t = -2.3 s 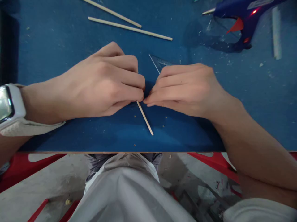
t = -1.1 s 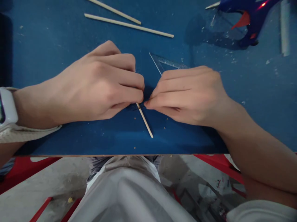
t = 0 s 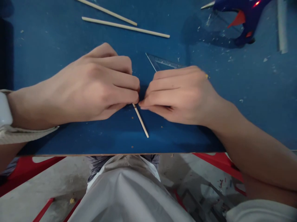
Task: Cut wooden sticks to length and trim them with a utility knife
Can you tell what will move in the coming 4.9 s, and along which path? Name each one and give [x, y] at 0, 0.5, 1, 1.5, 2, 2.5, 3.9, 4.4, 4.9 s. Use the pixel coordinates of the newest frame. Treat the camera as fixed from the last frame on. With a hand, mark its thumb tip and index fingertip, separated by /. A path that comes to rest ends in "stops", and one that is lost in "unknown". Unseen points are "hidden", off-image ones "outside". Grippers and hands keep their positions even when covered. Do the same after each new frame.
wooden stick: [138, 114] [138, 113] [139, 113] [141, 112] [135, 108] [132, 106] [135, 108] stops
yellow and black utility knife: [138, 107] [139, 106] [141, 105] [142, 104] [140, 100] stops
left hand: [135, 97]/[126, 102] [136, 97]/[130, 101] [137, 96]/[132, 101] [141, 92]/[133, 101] [132, 86]/[129, 98] [130, 86]/[132, 95] [132, 86]/[131, 100] [133, 84]/[132, 96] [131, 82]/[132, 96]
right hand: [144, 97]/[147, 106] [149, 96]/[150, 104] [151, 98]/[147, 108] [148, 98]/[152, 108] [152, 95]/[152, 100] [146, 93]/[141, 97] [146, 91]/[143, 98] [146, 92]/[141, 100] [144, 94]/[141, 100]

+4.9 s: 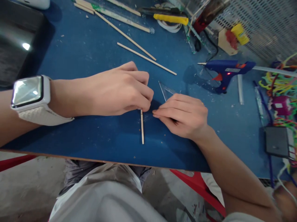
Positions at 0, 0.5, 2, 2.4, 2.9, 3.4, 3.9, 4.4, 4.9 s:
wooden stick: [142, 120] [141, 120] [142, 121] [145, 124] [145, 123] [149, 123] stops
left hand: [146, 100]/[140, 110] [147, 103]/[138, 111] [147, 102]/[140, 111] [145, 105]/[141, 114] [146, 102]/[140, 113] [149, 106]/[143, 116] [150, 106]/[142, 114] [151, 110]/[142, 114] [153, 113]/[143, 112]
right hand: [153, 111]/[150, 116] [158, 111]/[155, 115] [151, 112]/[151, 117] [155, 113]/[153, 120] [152, 114]/[152, 119] [154, 115]/[152, 117] [156, 116]/[153, 116] stops

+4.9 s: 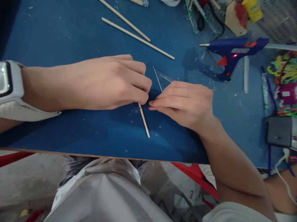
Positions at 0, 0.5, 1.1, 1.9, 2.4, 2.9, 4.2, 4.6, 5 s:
wooden stick: [142, 114] [142, 114] [143, 114] [145, 115] [145, 113] [148, 112] [140, 112] stops
yellow and black utility knife: hidden hidden [144, 107] [148, 105] [144, 105] [147, 105] [142, 104] [148, 103] [149, 101]
left hand: [145, 102]/[136, 103] [143, 101]/[136, 104] [144, 101]/[135, 104] [144, 104]/[135, 105] [146, 100]/[137, 102] [149, 99]/[137, 102] [145, 97]/[135, 100] stops
right hand: [150, 106]/[147, 106] [151, 106]/[148, 108] [150, 103]/[147, 110] [152, 105]/[150, 106] [149, 104]/[146, 107] [150, 105]/[147, 105] [155, 102]/[149, 104] stops

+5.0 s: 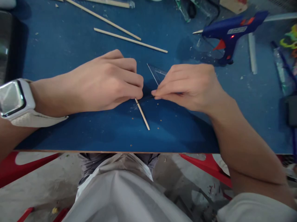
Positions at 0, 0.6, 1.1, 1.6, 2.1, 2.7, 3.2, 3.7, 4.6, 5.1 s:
wooden stick: [140, 109] [140, 111] [140, 110] [139, 112] [139, 111] [139, 111] [139, 110] [140, 102] [145, 97] [143, 108]
yellow and black utility knife: [147, 98] [144, 101] [146, 98] [141, 102] [164, 91] [172, 95] [170, 100] [173, 101] [184, 79] [184, 79]
right hand: [153, 98]/[151, 101] [151, 96]/[151, 101] [150, 99]/[149, 101] [149, 96]/[148, 100] [163, 90]/[163, 93] [158, 92]/[154, 96] [152, 96]/[150, 100] [158, 99]/[160, 103] [147, 100]/[148, 104] [147, 111]/[146, 112]

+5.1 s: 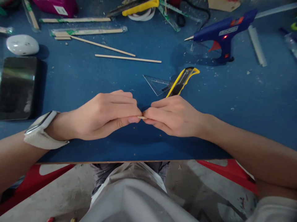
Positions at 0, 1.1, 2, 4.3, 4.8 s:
wooden stick: [142, 118] [142, 118] [135, 118] hidden [122, 121]
yellow and black utility knife: [176, 86] [176, 86] [168, 95] [156, 107] [174, 110]
left hand: [136, 119]/[136, 127] [138, 121]/[137, 129] [129, 109]/[108, 111] unknown
right hand: [144, 121]/[146, 120] [145, 124]/[147, 123] [164, 91]/[160, 97] [150, 100]/[165, 104] [153, 104]/[152, 105]

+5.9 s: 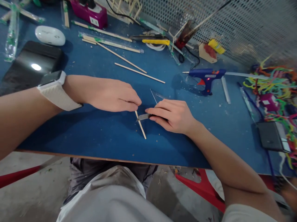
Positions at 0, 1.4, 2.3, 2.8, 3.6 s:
wooden stick: [139, 121] [142, 124] [142, 122] [145, 121] [142, 124]
left hand: [137, 108]/[132, 113] [142, 110]/[133, 113] [143, 117]/[134, 116] [145, 117]/[134, 116] [143, 113]/[141, 116]
right hand: [149, 117]/[146, 112] [149, 115]/[150, 115] [149, 116]/[148, 118] stops

